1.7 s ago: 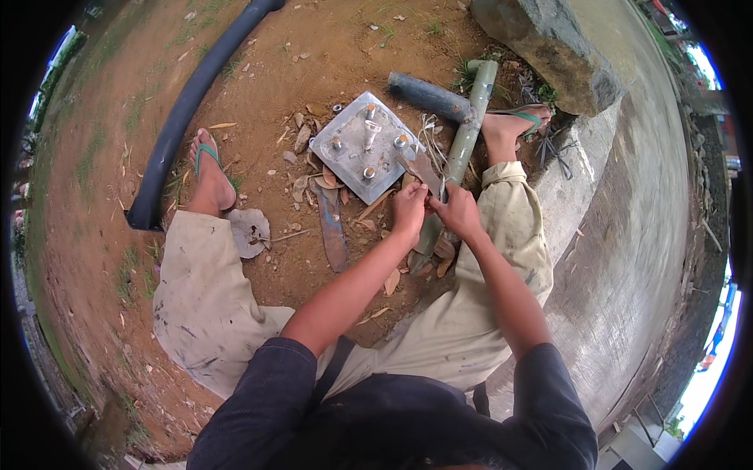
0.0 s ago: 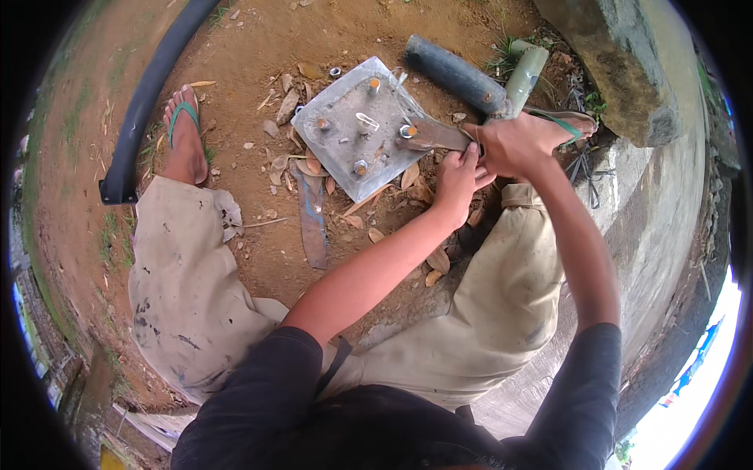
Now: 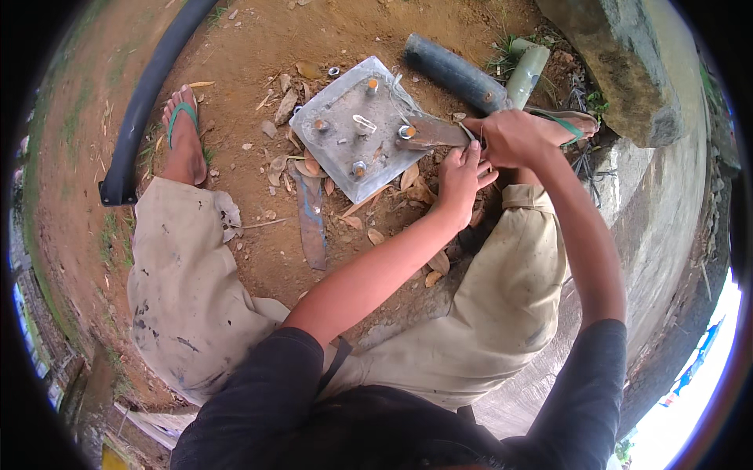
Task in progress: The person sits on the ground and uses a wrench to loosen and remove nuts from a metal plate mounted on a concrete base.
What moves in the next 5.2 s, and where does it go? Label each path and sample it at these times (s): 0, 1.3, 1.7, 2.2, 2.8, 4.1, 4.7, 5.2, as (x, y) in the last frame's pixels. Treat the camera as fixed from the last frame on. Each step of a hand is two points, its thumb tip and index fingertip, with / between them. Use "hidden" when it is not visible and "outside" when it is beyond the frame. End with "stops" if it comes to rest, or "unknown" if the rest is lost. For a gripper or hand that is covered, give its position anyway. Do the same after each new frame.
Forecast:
rusty flat open-end wrench: (442, 135) (476, 159) (427, 180) (442, 168) (458, 123) (441, 164) (460, 143) (443, 189)
left hand: (471, 147)/(480, 152) (443, 165)/(452, 167) (422, 168)/(425, 163) (430, 162)/(435, 160) (449, 191)/(452, 184) (439, 165)/(440, 166) (451, 195)/(451, 184) (439, 176)/(449, 180)
right hand: (482, 147)/(469, 128) (478, 194)/(490, 189) (413, 213)/(424, 209) (444, 199)/(460, 194) (493, 131)/(491, 118) (444, 191)/(462, 174) (483, 163)/(480, 140) (446, 216)/(461, 208)

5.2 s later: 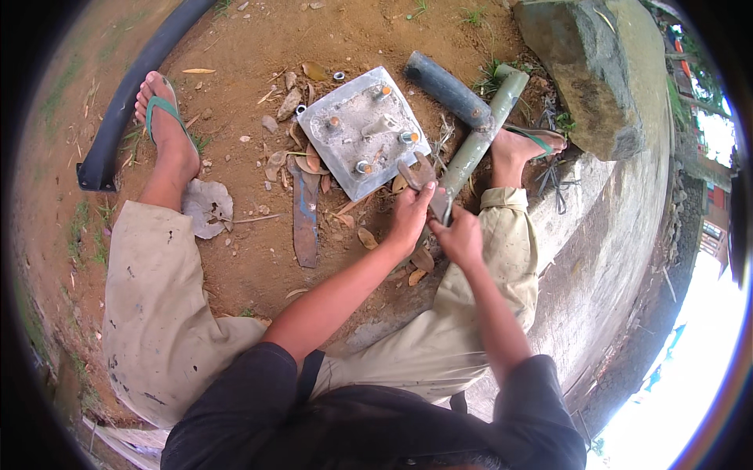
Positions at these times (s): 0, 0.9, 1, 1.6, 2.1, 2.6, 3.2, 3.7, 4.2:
rusty flat open-end wrench: (432, 194) (421, 178) (418, 177) (432, 173) (412, 178) (407, 174) (397, 173) (386, 169) (386, 163)
left hand: (432, 181)/(438, 186) (425, 207)/(410, 190) (428, 214)/(407, 194) (449, 195)/(439, 195) (410, 184)/(414, 195) (406, 180)/(408, 185) (382, 182)/(380, 183) (385, 190)/(385, 195) (377, 186)/(374, 191)
right hand: (434, 219)/(445, 213) (413, 203)/(424, 190) (413, 205)/(420, 191) (440, 200)/(446, 178) (398, 212)/(414, 197) (386, 204)/(402, 197) (372, 192)/(378, 192) (366, 194)/(374, 194) (361, 185)/(370, 184)

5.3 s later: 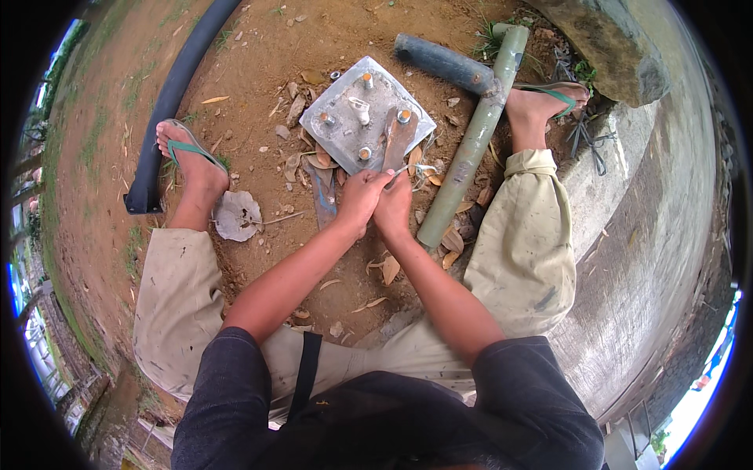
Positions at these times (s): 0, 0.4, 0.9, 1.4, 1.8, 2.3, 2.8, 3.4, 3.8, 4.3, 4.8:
rusty flat open-end wrench: (395, 150) (402, 146) (412, 145) (414, 140) (426, 142) (458, 140) (420, 155) (413, 151) (422, 147) (457, 128) (422, 152)
left hand: (390, 172)/(388, 182) (397, 169)/(395, 170) (405, 166)/(404, 171) (414, 155)/(428, 164) (445, 140)/(468, 157) (460, 146)/(469, 159) (416, 155)/(424, 167) (408, 145)/(417, 155) (442, 169)/(420, 160) (460, 137)/(461, 140) (412, 151)/(416, 155)
right hand: (372, 176)/(384, 175) (381, 177)/(390, 175) (396, 169)/(404, 176) (400, 171)/(410, 171) (438, 174)/(448, 171) (472, 176)/(470, 165) (408, 195)/(413, 195) (398, 178)/(402, 185) (422, 181)/(423, 175) (483, 156)/(482, 144) (404, 190)/(409, 181)

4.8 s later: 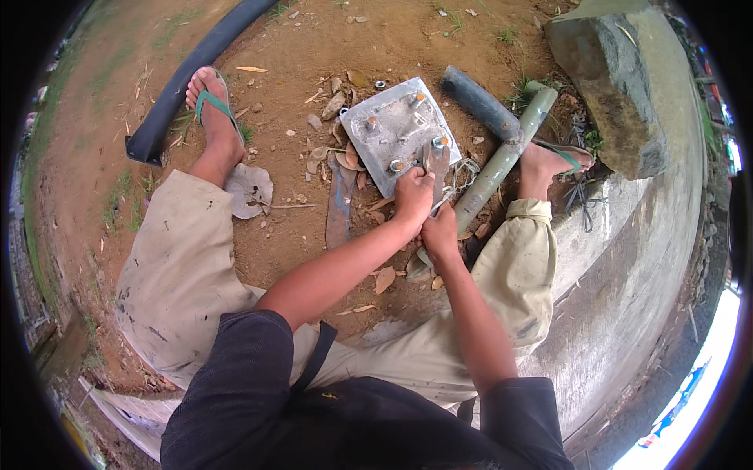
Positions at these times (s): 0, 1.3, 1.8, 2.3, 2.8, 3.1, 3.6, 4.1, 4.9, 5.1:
rusty flat open-end wrench: (438, 179) (466, 147) (439, 200) (454, 182) (447, 176) (451, 196) (451, 198) (449, 190) (461, 205) (464, 208)
left hand: (428, 175)/(431, 180) (459, 190)/(454, 184) (428, 176)/(434, 179) (464, 161)/(456, 136) (126, 160)/(131, 137) (189, 199)/(190, 177) (251, 209)/(253, 185) (212, 277)/(215, 251) (229, 292)/(232, 269) (226, 283)/(230, 261)
right hand: (415, 209)/(420, 202) (494, 163)/(496, 153) (426, 232)/(434, 226) (436, 208)/(442, 201) (431, 192)/(432, 193) (435, 220)/(439, 216) (436, 220)/(440, 215) (439, 216)/(443, 212) (450, 228)/(453, 226) (448, 231)/(451, 228)

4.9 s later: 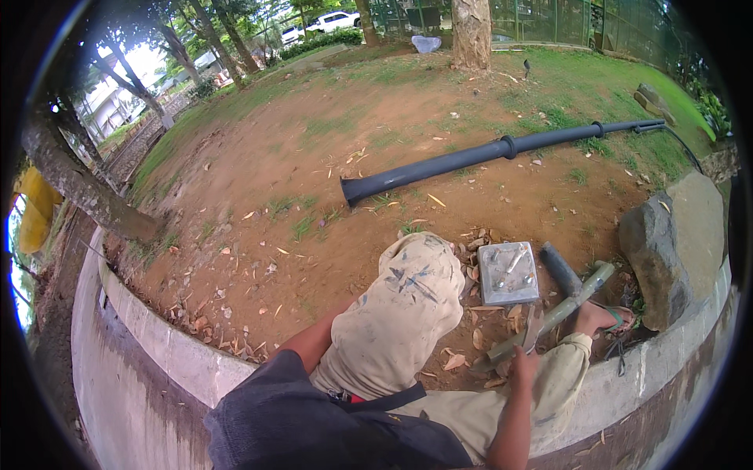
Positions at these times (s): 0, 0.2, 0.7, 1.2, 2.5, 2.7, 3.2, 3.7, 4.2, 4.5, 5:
rusty flat open-end wrench: (531, 333) (532, 333) (530, 332) (529, 333) (516, 315) (511, 305) (517, 310) (517, 323) (514, 304) (513, 297) (523, 309)
left hand: (379, 281)/(386, 276) (382, 275)/(388, 271) (391, 261)/(398, 260) (387, 225)/(389, 224) (503, 310)/(505, 310) (509, 305)/(512, 306) (495, 311)/(498, 318) (496, 236)/(494, 232) (501, 241)/(497, 237) stops
right hand: (518, 347)/(519, 348) (516, 347)/(518, 348) (515, 346)/(517, 348) (513, 344)/(516, 348) (501, 323)/(507, 326) (494, 310)/(496, 315) (504, 320)/(507, 320) (501, 337)/(504, 338) (491, 306)/(495, 310) (492, 295)/(496, 300) (510, 322)/(513, 322)

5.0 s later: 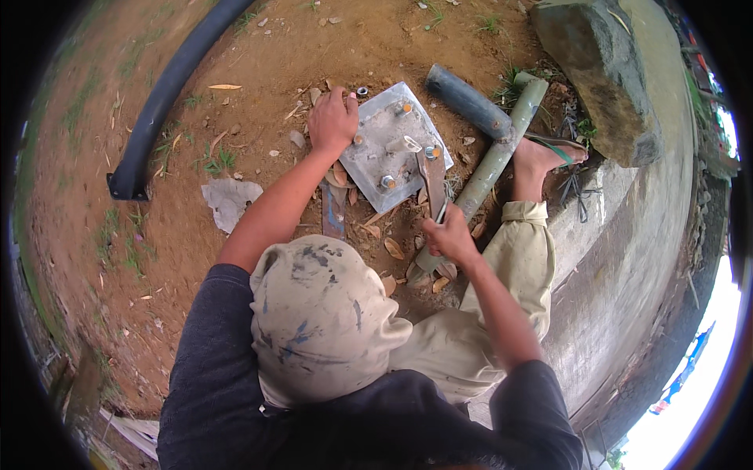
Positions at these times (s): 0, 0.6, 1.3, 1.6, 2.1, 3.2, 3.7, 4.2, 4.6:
rusty flat open-end wrench: (435, 188) (424, 195) (442, 187) (444, 183) (440, 187) (427, 180) (448, 166) (426, 188) (426, 186)
left hand: (353, 94)/(343, 92) (356, 93)/(344, 96) (356, 95)/(344, 93) (354, 95)/(343, 97) (349, 98)/(338, 97) (437, 207)/(435, 220) (479, 175)/(487, 184) (431, 208)/(430, 221) (427, 198)/(433, 203)
right hand: (426, 219)/(429, 213) (396, 223)/(405, 223) (432, 216)/(437, 208) (440, 212)/(441, 200) (437, 217)/(438, 208) (436, 211)/(448, 202) (479, 186)/(480, 167) (422, 232)/(444, 204) (418, 216)/(444, 192)

